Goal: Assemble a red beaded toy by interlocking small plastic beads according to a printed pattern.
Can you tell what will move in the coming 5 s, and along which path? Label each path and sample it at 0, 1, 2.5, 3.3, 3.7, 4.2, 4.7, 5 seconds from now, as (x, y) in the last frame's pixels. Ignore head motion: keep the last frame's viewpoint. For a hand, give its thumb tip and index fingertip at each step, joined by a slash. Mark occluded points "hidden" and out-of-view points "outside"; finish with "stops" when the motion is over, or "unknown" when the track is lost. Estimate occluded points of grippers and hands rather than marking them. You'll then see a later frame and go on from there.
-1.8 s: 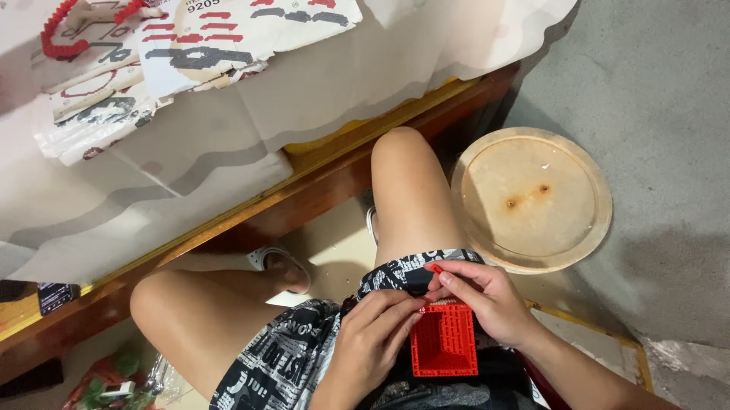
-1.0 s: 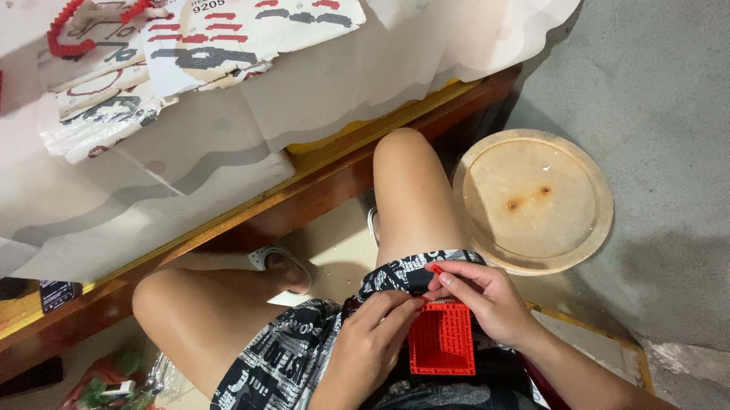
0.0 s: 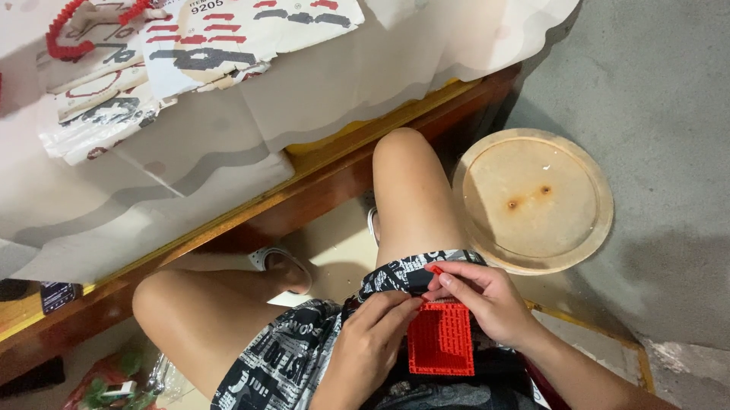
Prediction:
small red brick piece: (433, 269) (434, 269) (418, 296) stops
left hand: (411, 316)/(420, 299) (410, 316)/(420, 299) (398, 328)/(407, 306) (402, 325)/(408, 307) (401, 325)/(409, 309) (398, 325)/(407, 307) (397, 322)/(406, 306) (400, 331)/(406, 308)
right hand: (444, 278)/(426, 268) (444, 278)/(425, 268) (427, 303)/(410, 292) (426, 304)/(409, 291) (428, 304)/(410, 292) (428, 304)/(411, 290) (428, 303)/(410, 288) (428, 303)/(415, 293)

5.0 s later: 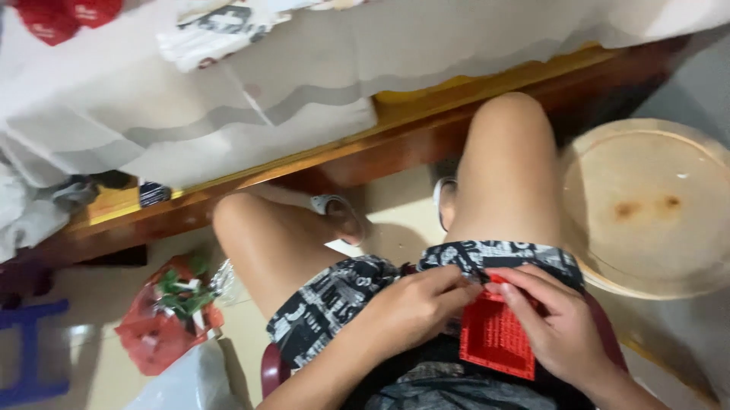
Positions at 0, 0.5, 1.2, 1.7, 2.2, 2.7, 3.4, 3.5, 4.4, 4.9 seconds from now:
small red brick piece: hidden hidden hidden hidden (442, 272) (438, 265) (470, 302) (470, 302) hidden hidden
left hand: (464, 308)/(479, 286) (471, 302)/(483, 282) (476, 302)/(483, 281) (457, 276)/(469, 268) (452, 280)/(456, 273) (442, 277)/(444, 263) (469, 314)/(474, 297) stops

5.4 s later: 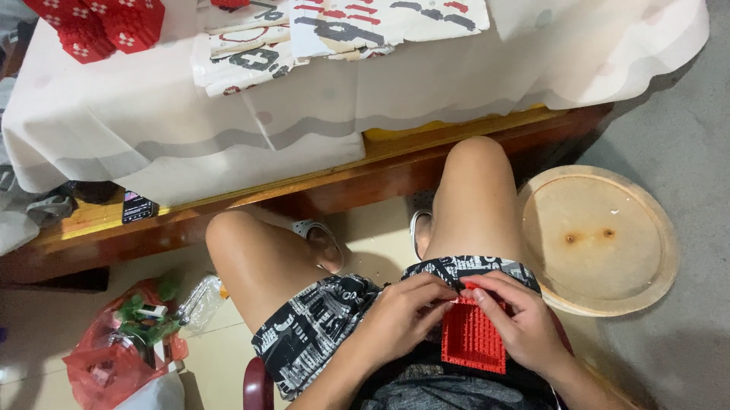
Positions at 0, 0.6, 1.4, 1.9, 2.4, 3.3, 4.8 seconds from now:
red brick box with white cross: (473, 334) (474, 334) (478, 337) (478, 339) (481, 338) (482, 335) (494, 342)
left hand: (451, 307)/(457, 297) (451, 308)/(457, 298) (459, 310)/(464, 302) (459, 313)/(466, 302) (462, 335)/(470, 305) (466, 337)/(469, 312) (475, 371)/(471, 335)
right hand: (476, 293)/(460, 281) (475, 295)/(459, 282) (468, 305)/(460, 291) (470, 309)/(465, 302) (476, 335)/(475, 326) (474, 338)/(474, 330) (497, 302)/(480, 306)

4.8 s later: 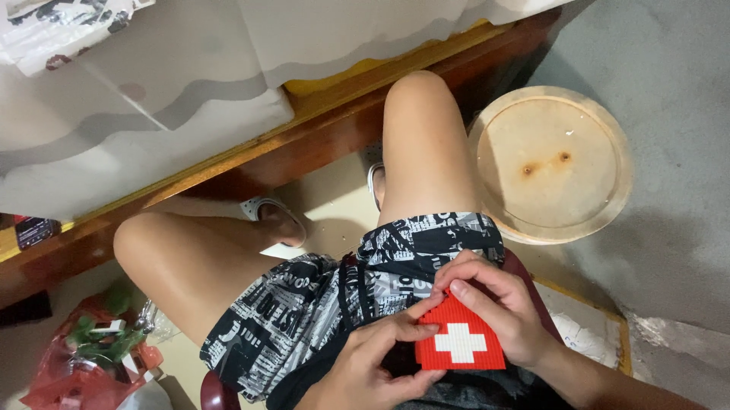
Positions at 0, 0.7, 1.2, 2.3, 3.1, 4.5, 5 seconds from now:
red brick box with white cross: (460, 335) (458, 338) (432, 302) (440, 298) stops
small red brick piece: hidden (479, 241) (497, 240) (449, 297) (439, 319) hidden hidden
left hand: (442, 373)/(432, 334) (443, 375)/(433, 334) (412, 278)/(420, 267) (391, 266)/(413, 254) (434, 320)/(431, 321) (431, 319)/(425, 323) (430, 323)/(429, 329)
right hand: (458, 286)/(441, 292) (490, 244)/(475, 234) (501, 251)/(484, 235) (446, 310)/(452, 296) (447, 319)/(444, 310) (446, 323)/(437, 322) (442, 320)/(442, 320)

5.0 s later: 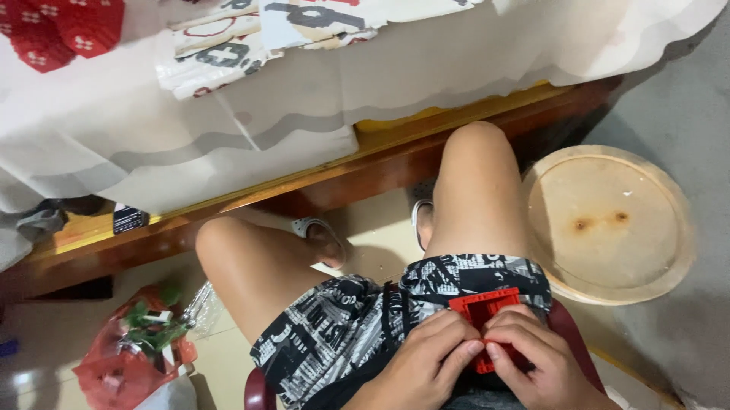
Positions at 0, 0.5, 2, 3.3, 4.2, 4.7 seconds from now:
red brick box with white cross: (488, 325) (490, 323) (485, 329) (489, 332) (483, 350) (492, 350)
small red brick piece: hidden hidden (504, 341) hidden (499, 293) (504, 286)
left hand: (478, 342)/(476, 350) (471, 338)/(473, 345) (434, 318)/(433, 314) (430, 309)/(440, 313) (435, 303)/(448, 301) (422, 316)/(436, 308)
right hand: (488, 344)/(487, 345) (487, 342)/(486, 344) (508, 335)/(488, 340) (534, 264)/(513, 275) (500, 292)/(496, 310) (509, 281)/(502, 302)

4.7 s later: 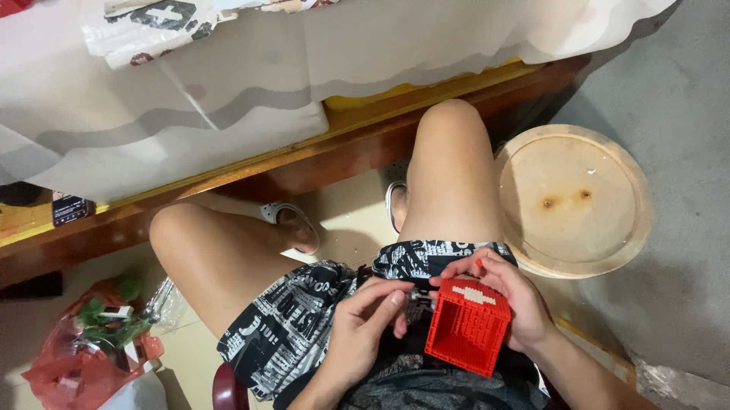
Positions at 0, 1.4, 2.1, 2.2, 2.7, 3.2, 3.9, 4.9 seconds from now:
small red brick piece: (479, 263) (484, 269) (484, 274) (483, 274) (483, 276) (483, 276) (482, 278) (480, 282)
left hand: (399, 297)/(413, 289) (436, 300)/(438, 292) (435, 299)/(435, 296) (436, 299)/(435, 296) (436, 301)/(434, 300) (438, 301)/(434, 300) (436, 302)/(433, 303) (434, 304)/(431, 307)
right hand: (484, 259)/(477, 279) (489, 268)/(481, 282) (490, 273)/(482, 289) (490, 274)/(482, 290) (491, 276)/(483, 294) (488, 277)/(482, 293) (488, 277)/(481, 294) (486, 283)/(475, 298)

